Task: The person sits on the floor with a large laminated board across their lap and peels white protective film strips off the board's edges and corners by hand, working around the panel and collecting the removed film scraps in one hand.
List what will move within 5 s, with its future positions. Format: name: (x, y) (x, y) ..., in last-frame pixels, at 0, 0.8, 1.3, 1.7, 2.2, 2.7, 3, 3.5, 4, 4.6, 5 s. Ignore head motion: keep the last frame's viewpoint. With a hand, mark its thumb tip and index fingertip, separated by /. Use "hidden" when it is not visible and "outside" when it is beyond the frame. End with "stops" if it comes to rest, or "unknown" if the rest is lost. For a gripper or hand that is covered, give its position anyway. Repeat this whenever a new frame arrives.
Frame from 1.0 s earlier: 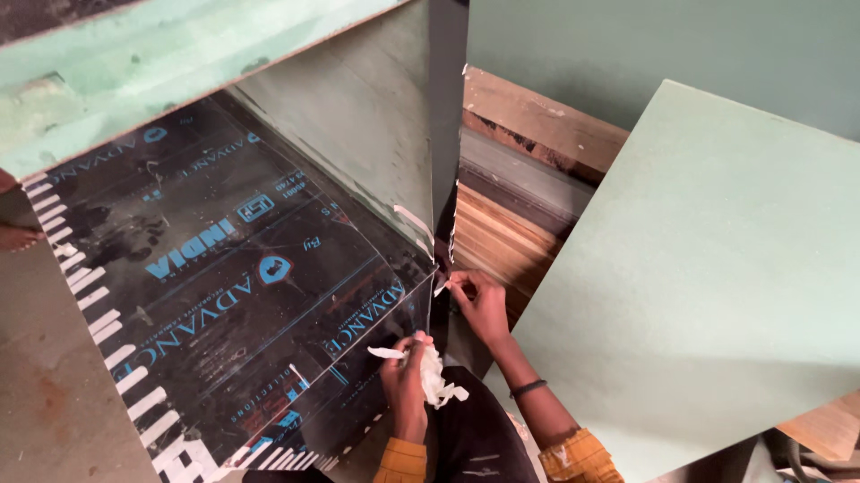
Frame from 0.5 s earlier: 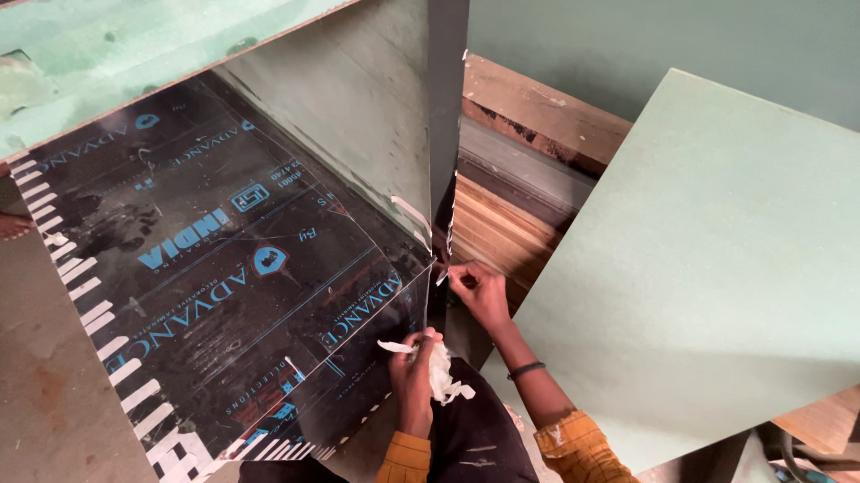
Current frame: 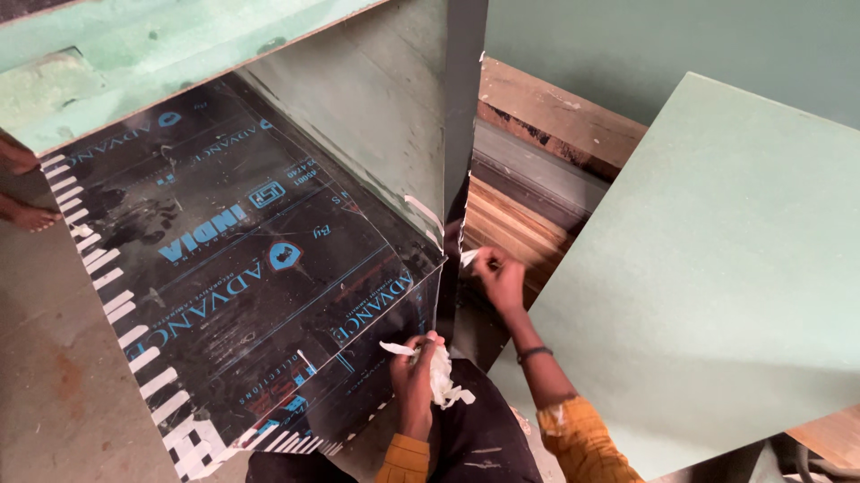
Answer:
crumpled wad of white film scraps: (442, 376) (445, 365) (449, 372) (458, 349) (456, 362) (456, 363) (440, 332) (450, 360) (456, 362) (454, 327) (434, 325)
small white film strip: hidden hidden hidden hidden (461, 245) (484, 238) hidden hidden hidden hidden hidden
small white film strip: hidden hidden hidden hidden hidden hidden hidden (462, 239) (464, 238) (455, 270) hidden
left hand: (432, 335)/(439, 339) (436, 323)/(446, 329) (443, 331)/(450, 335) (453, 314)/(454, 304) (454, 326)/(458, 328) (453, 324)/(456, 317) (441, 300)/(439, 302) (452, 324)/(452, 330) (458, 326)/(458, 334) (456, 292)/(444, 274) (424, 283)/(429, 288)
right hand: (477, 259)/(477, 259) (466, 258)/(461, 254) (480, 243)/(477, 244) (470, 278)/(468, 273) (465, 257)/(468, 250) (491, 245)/(486, 255) (469, 305)/(476, 306) (464, 241)/(467, 240) (469, 238)/(471, 239) (478, 266)/(477, 267) (463, 227)/(470, 222)

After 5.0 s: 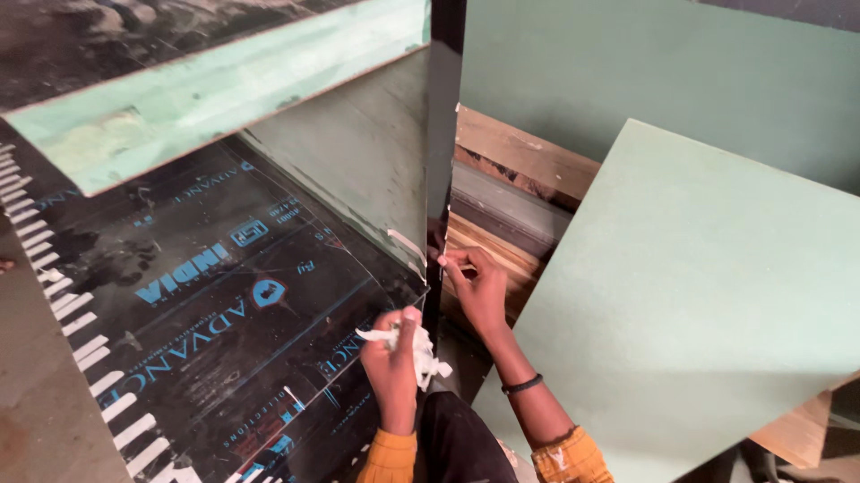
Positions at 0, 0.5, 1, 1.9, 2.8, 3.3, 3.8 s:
small white film strip: hidden hidden hidden (445, 246) (456, 222) hidden hidden
right hand: (444, 259)/(450, 254) (448, 258)/(452, 255) (451, 253)/(453, 253) (446, 254)/(448, 248) (465, 232)/(458, 234) (453, 275)/(453, 272) (448, 248)/(448, 243)

